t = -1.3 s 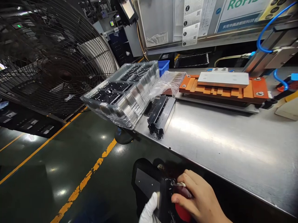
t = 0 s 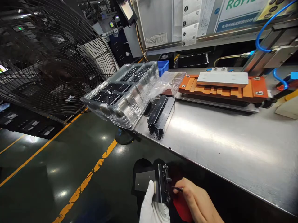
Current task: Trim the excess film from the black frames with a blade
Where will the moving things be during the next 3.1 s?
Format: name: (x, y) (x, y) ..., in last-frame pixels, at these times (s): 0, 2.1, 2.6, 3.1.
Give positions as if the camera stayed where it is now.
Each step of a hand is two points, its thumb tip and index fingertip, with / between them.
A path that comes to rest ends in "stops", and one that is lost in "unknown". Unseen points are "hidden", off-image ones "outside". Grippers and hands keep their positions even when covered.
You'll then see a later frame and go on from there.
black plastic frame with silver panel: (151, 183) hidden (132, 182) (133, 180)
metal trimming blade: (178, 189) (172, 190) (193, 184) (198, 181)
right hand: (185, 192)/(176, 195) (168, 190)/(166, 207) (172, 185)/(169, 177) (168, 182)/(177, 186)

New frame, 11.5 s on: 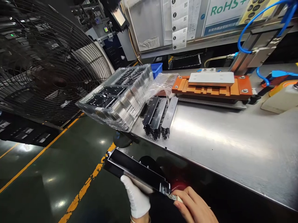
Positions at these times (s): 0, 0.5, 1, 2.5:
black plastic frame with silver panel: (136, 173) (134, 183) (150, 177) (158, 186)
metal trimming blade: hidden (187, 185) hidden (177, 208)
left hand: (120, 176)/(137, 163) (123, 166)/(135, 164) (138, 161)/(150, 159) (148, 168)/(159, 172)

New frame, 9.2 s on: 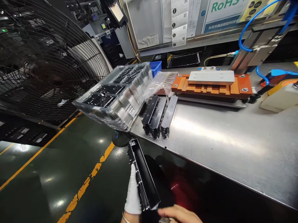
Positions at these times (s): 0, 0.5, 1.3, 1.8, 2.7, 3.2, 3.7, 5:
black plastic frame with silver panel: hidden (139, 186) (169, 199) (168, 198) (167, 195) (166, 191) (166, 190) (147, 183)
metal trimming blade: (175, 195) (179, 197) (194, 194) (187, 187) (191, 170) hidden hidden (178, 193)

